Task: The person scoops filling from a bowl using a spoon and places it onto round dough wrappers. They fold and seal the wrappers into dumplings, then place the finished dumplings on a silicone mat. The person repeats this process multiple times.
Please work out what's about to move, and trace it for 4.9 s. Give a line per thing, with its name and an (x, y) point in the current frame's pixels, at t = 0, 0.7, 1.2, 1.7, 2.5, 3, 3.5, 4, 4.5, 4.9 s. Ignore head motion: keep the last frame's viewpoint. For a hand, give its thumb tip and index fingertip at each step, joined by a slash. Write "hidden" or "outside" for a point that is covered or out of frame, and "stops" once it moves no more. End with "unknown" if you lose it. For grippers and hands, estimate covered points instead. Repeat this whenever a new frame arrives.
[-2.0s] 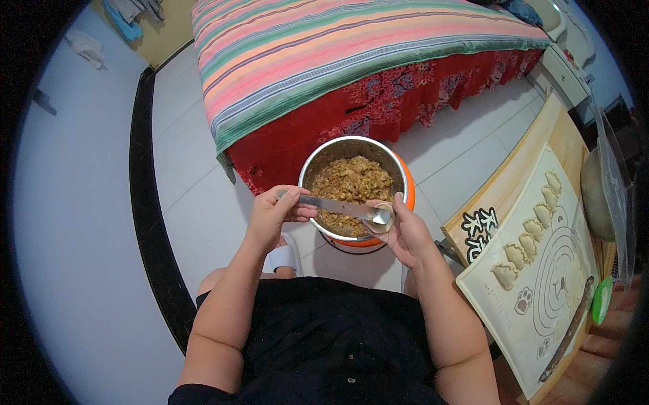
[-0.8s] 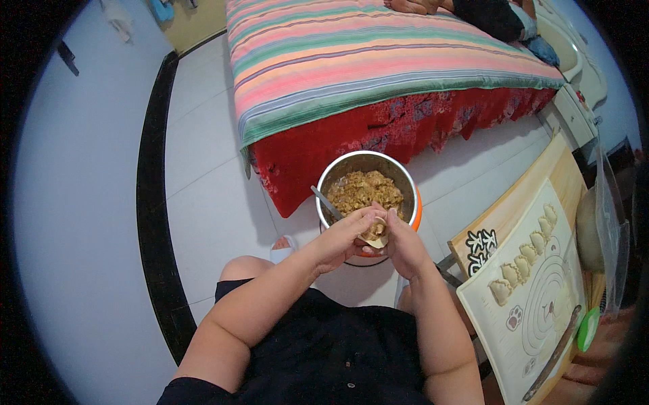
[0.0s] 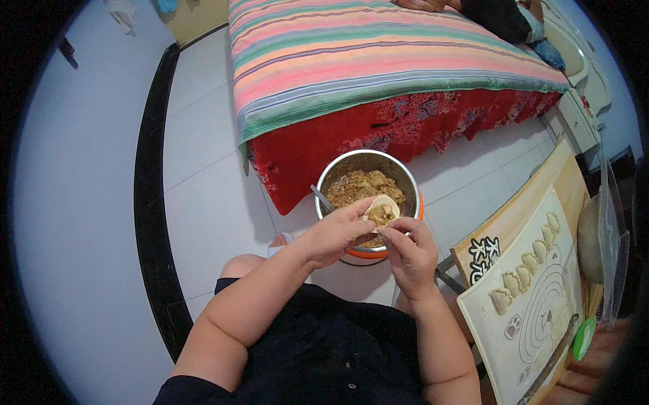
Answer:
dumpling wrapper with filling: (381, 213) (379, 220) (378, 232) (377, 232) (368, 215) (369, 224) (367, 226) (365, 229) (365, 227) (370, 233)
left hand: (377, 221)/(388, 203) (376, 224)/(389, 207) (378, 225)/(391, 218) (380, 245)/(390, 217) (365, 222)/(372, 200) (365, 232)/(374, 210) (365, 235)/(372, 213) (364, 238)/(373, 215) (363, 234)/(369, 208) (363, 244)/(365, 228)
right hand: (386, 238)/(384, 226) (388, 242)/(388, 228) (389, 239)/(391, 229) (388, 236)/(388, 225) (391, 231)/(398, 213) (387, 230)/(387, 223) stops

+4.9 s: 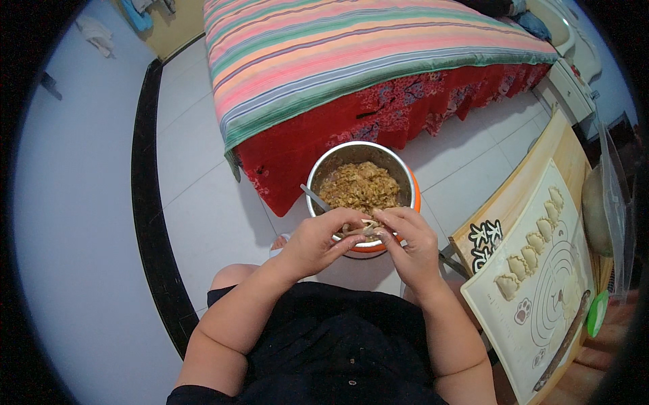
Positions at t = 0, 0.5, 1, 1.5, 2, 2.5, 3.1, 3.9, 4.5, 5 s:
left hand: (358, 240)/(357, 224) (367, 246)/(372, 214) (363, 235)/(367, 211) (364, 242)/(372, 209) (369, 243)/(368, 204) (360, 241)/(362, 218) (367, 238)/(370, 212) (369, 239)/(375, 218) stops
right hand: (380, 229)/(379, 213) (379, 230)/(383, 222) (378, 231)/(378, 215) (379, 236)/(379, 225) (385, 233)/(390, 223) (377, 238)/(387, 215) (385, 228)/(387, 219) (379, 235)/(380, 223) (384, 232)/(391, 213) (384, 234)/(381, 224)

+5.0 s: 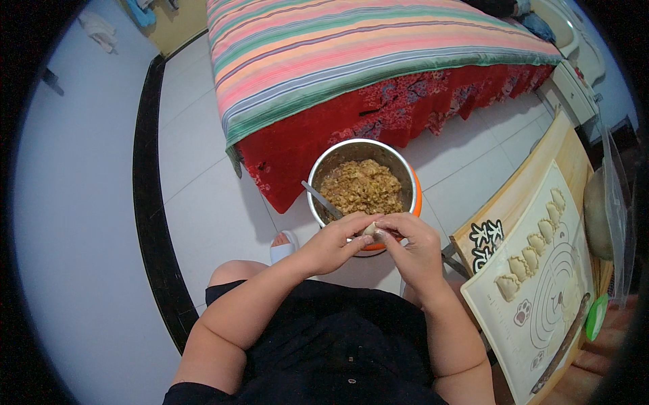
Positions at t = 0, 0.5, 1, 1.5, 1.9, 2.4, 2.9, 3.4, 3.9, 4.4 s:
left hand: (369, 238)/(379, 216) (369, 235)/(376, 219) (367, 228)/(376, 214) (369, 228)/(376, 209) (368, 227)/(379, 217) (365, 226)/(374, 215) (366, 223)/(374, 208) (366, 222)/(373, 203) (368, 225)/(372, 203) (370, 225)/(375, 201)
right hand: (385, 232)/(382, 221) (390, 224)/(395, 208) (391, 218)/(396, 199) (381, 226)/(385, 207) (380, 226)/(383, 205) (377, 228)/(381, 206) (381, 227)/(386, 203) stops

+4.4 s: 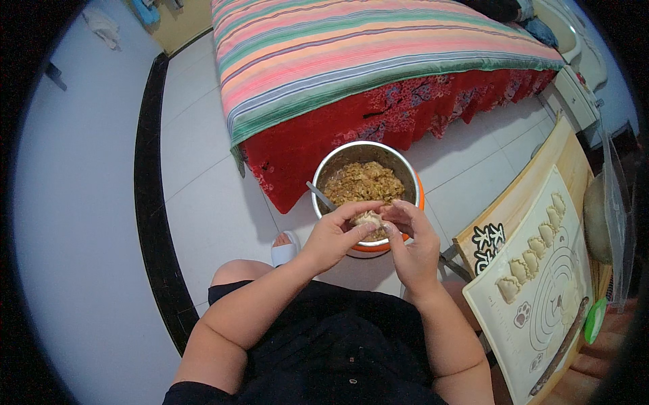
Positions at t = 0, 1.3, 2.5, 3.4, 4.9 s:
dumpling wrapper with filling: (369, 222) (367, 227) (540, 286) (559, 212) (570, 230)
left hand: (374, 227)/(378, 203) (375, 226)/(379, 216) (405, 277)/(413, 251) (408, 267)/(410, 244) (403, 252)/(411, 242)
right hand: (387, 225)/(394, 204) (384, 234)/(389, 205) (536, 293)/(542, 279) (558, 221)/(562, 207) (570, 253)/(567, 241)

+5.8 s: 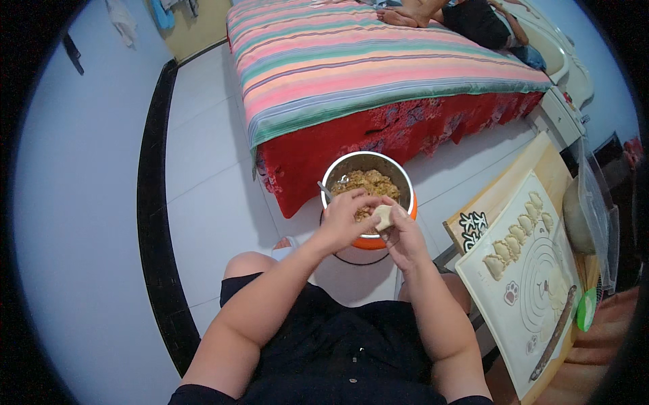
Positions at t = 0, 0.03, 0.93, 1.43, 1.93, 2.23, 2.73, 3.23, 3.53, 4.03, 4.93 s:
metal spoon: (329, 194) (329, 194) (336, 211) (348, 206) (338, 207) (351, 212) (353, 201) (357, 211) (362, 219) (352, 216) (352, 192)
round dumpling wrapper: (382, 218) (386, 217) (397, 208) (394, 202) (403, 204) (401, 203) (402, 204) (398, 203) (400, 203) (401, 202) (390, 215)
left hand: (374, 216)/(372, 194) (370, 214)/(367, 192) (321, 192)/(314, 187) (346, 199)/(343, 196) (336, 202)/(337, 198) (346, 210)/(346, 207) (344, 203)/(345, 197) (347, 211)/(347, 206) (355, 218)/(358, 215) (341, 205)/(345, 209) (323, 182)/(331, 182)
right hand: (396, 206)/(384, 197) (399, 204)/(387, 196) (403, 205)/(398, 201) (401, 198)/(392, 191) (410, 198)/(401, 192) (410, 195)/(400, 190) (410, 198)/(401, 192) (406, 195)/(397, 191) (407, 195)/(399, 190) (412, 195)/(401, 191) (404, 203)/(391, 200)

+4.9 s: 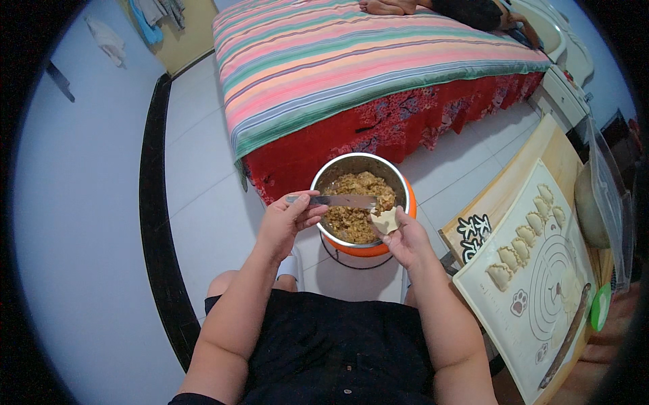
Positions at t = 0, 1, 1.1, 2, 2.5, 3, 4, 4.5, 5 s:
metal spoon: (340, 200) (356, 207) (345, 207) (343, 213) (343, 206) (341, 207) (319, 200) stops
round dumpling wrapper: (385, 221) (388, 211) (388, 212) (375, 228) (378, 219) (377, 220) (362, 232) (352, 214) (357, 220)
left hand: (304, 194)/(315, 193) (324, 224)/(335, 214) (317, 215)/(327, 205) (311, 201)/(320, 200) (305, 202)/(315, 197) (307, 199)/(317, 196) (353, 209)/(369, 211) (339, 202)/(358, 203) (349, 209)/(366, 208)
right hand: (399, 207)/(386, 203) (408, 200)/(388, 195) (408, 200)/(388, 195) (392, 205)/(374, 206) (400, 200)/(377, 201) (398, 200)/(376, 201) (376, 206)/(355, 210) (367, 235)/(364, 221) (373, 227)/(374, 219)

